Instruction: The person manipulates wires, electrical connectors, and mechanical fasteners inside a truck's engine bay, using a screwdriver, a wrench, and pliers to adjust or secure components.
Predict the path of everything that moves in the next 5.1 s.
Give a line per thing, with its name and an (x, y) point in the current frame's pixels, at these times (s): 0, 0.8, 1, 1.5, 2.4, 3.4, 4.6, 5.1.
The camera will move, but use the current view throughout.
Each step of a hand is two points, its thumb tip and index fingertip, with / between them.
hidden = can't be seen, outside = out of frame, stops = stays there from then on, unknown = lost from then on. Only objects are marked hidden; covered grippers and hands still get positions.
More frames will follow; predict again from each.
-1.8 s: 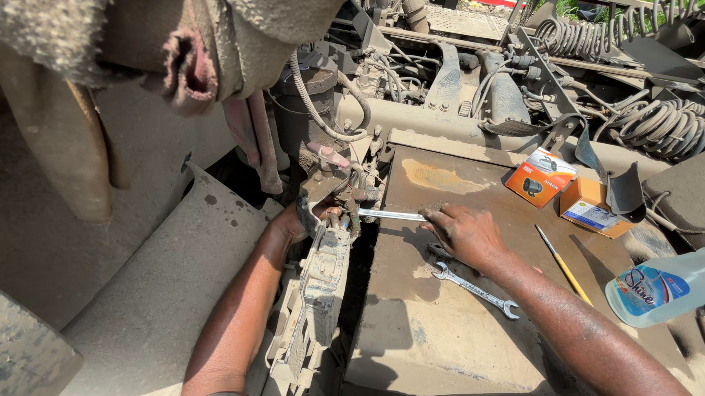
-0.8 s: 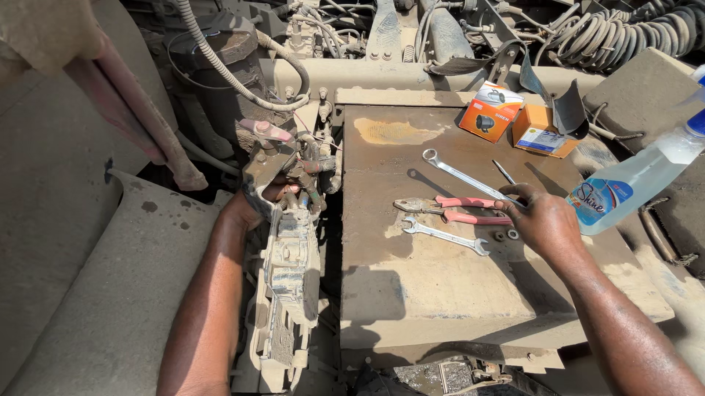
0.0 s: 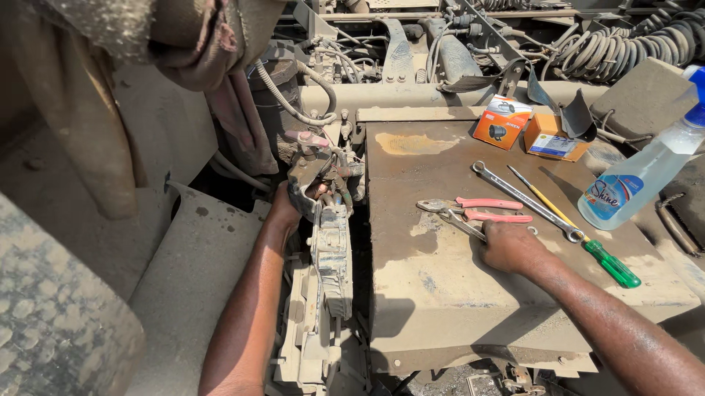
short silver open-end wrench: (476, 232) (368, 215) (289, 232) (234, 235) (284, 201) (280, 195) hidden hidden
left hand: (323, 188)/(321, 176) (280, 188)/(282, 185) (315, 236)/(326, 235) (237, 242)/(235, 240) (293, 201)/(286, 192) (288, 194)/(287, 184) (284, 206)/(287, 194) (281, 196)/(289, 180)
right hand: (485, 249)/(494, 242) (382, 225)/(369, 234) (312, 247)/(302, 251) (354, 183)/(350, 178) (341, 176)/(330, 171) stops

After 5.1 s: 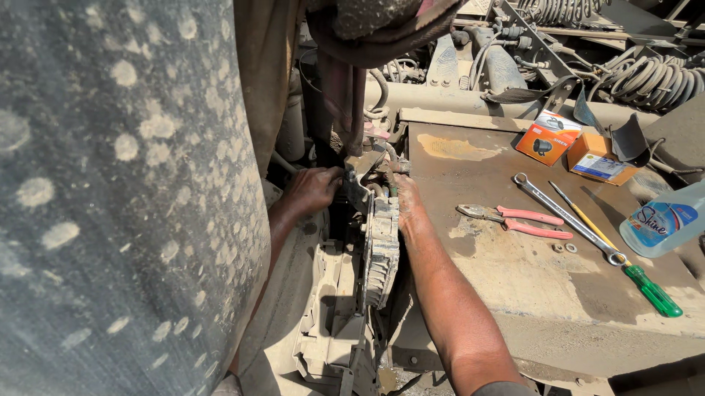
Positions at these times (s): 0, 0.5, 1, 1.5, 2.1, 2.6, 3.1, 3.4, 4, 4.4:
left hand: (334, 185)/(342, 171) (337, 180)/(336, 176) (332, 170)/(332, 165) (330, 179)/(336, 166) (335, 183)/(340, 171) (346, 178)/(350, 160) (341, 177)/(342, 169) (339, 166)/(332, 158) (345, 182)/(340, 170) (344, 184)/(340, 173)
right hand: (390, 169)/(382, 168) (394, 174)/(386, 173) (397, 176)/(393, 181) (396, 175)/(384, 172) (390, 173)/(375, 167) (386, 175)/(373, 177) (388, 169)/(374, 173) (389, 170)/(376, 176) stops

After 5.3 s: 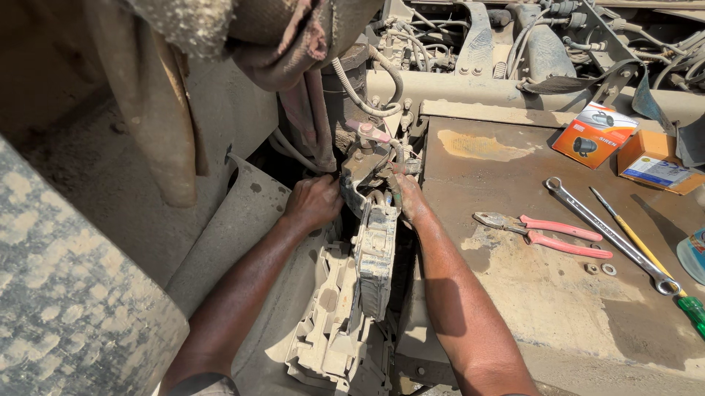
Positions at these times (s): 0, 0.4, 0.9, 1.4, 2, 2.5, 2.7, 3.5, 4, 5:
left hand: (340, 195)/(336, 186) (335, 194)/(334, 179) (339, 169)/(337, 166) (341, 165)/(339, 164) (336, 177)/(326, 171) (336, 196)/(330, 188) (334, 193)/(330, 183) (336, 187)/(332, 179) (338, 194)/(335, 180) (339, 194)/(339, 175)

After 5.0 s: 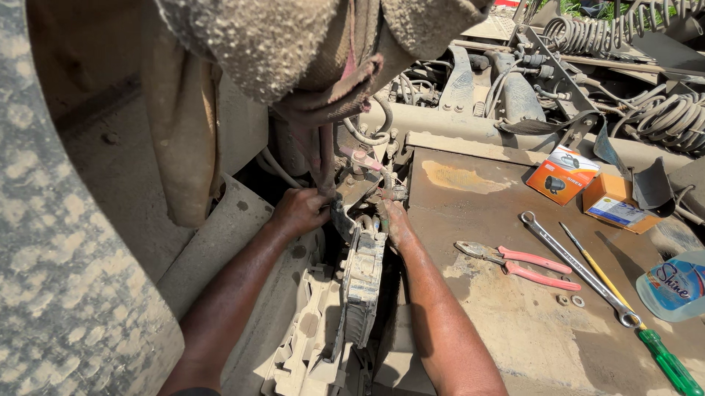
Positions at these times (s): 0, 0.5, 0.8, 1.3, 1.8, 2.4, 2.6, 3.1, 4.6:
short silver open-end wrench: hidden (336, 177) (334, 175) hidden hidden (338, 171) (332, 182) (314, 214) (331, 176)
left hand: (331, 214)/(332, 196) (334, 177)/(330, 182) (332, 177)/(331, 181) (326, 189)/(331, 186) (303, 192)/(323, 177) (333, 186)/(325, 189) (329, 197)/(316, 199) (320, 221)/(309, 218) (330, 185)/(331, 182)
right hand: (386, 199)/(375, 211) (384, 196)/(373, 209) (381, 197)/(371, 211) (383, 198)/(372, 211) (371, 194)/(364, 209) (383, 196)/(370, 208) stops

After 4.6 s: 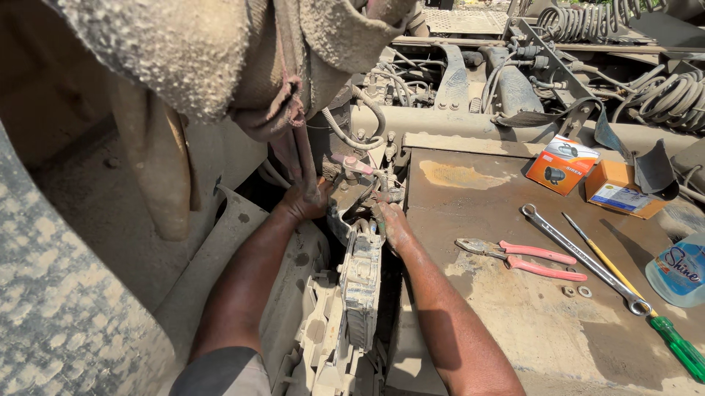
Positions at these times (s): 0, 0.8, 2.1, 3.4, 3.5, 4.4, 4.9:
short silver open-end wrench: (329, 184) (309, 212) hidden (316, 209) (312, 212) hidden hidden
left hand: (329, 193)/(330, 190) (319, 217)/(303, 216) (323, 220)/(323, 206) (324, 215)/(310, 210) (320, 218)/(309, 213) (327, 226)/(321, 219) (323, 216)/(326, 206)

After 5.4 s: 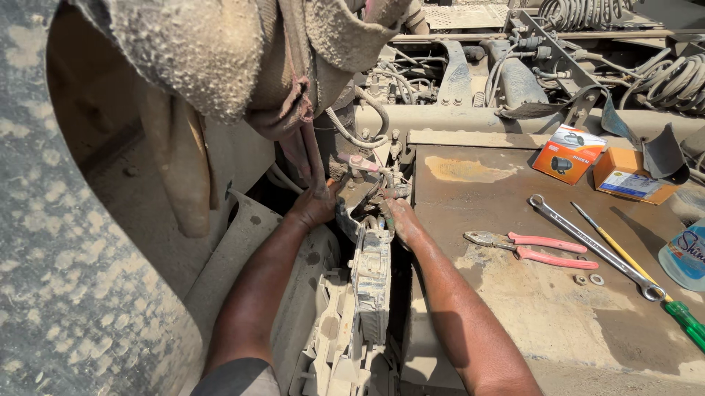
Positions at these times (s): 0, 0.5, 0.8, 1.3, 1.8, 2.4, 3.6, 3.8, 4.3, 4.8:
short silver open-end wrench: (337, 183) (314, 211) (321, 208) (325, 209) (329, 210) (330, 209) hidden hidden hidden hidden
left hand: (328, 201)/(338, 187) (319, 215)/(312, 204) (321, 217)/(315, 211) (330, 221)/(332, 211) (333, 214)/(330, 204) (330, 217)/(325, 209) (348, 209)/(338, 195) (351, 212)/(345, 197) (354, 211)/(352, 192) (330, 204)/(337, 192)

